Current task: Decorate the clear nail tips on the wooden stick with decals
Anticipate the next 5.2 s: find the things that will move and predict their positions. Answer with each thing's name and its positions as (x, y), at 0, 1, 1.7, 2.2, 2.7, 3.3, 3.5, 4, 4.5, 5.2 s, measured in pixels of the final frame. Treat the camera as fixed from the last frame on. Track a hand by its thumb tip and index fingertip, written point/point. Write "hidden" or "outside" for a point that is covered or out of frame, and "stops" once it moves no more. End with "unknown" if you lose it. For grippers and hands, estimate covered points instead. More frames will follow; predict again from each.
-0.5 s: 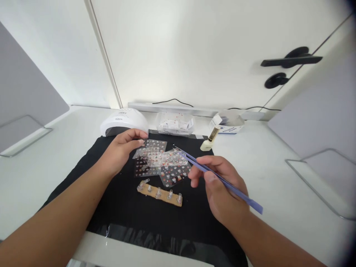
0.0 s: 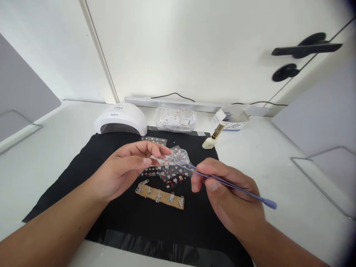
purple tweezers: (227, 184) (218, 180) (218, 181) (223, 180) (269, 204) (251, 192) (250, 193) (242, 191) stops
small nail decal: (154, 158) (156, 166) (157, 167) (162, 173) (172, 184) (190, 197) (189, 198) (185, 196) stops
left hand: (153, 160)/(160, 157) (158, 169)/(160, 167) (159, 167)/(161, 167) (155, 167)/(160, 162) (157, 194)/(170, 186) (178, 207)/(182, 197) (182, 206)/(181, 202) (184, 203)/(179, 205) stops
right hand: (207, 180)/(201, 167) (208, 178)/(199, 170) (206, 176)/(202, 171) (210, 172)/(210, 169) (244, 187)/(249, 186) (235, 194)/(229, 188) (232, 193)/(226, 188) (223, 192)/(219, 189) (222, 191)/(217, 189) (221, 191)/(216, 190)

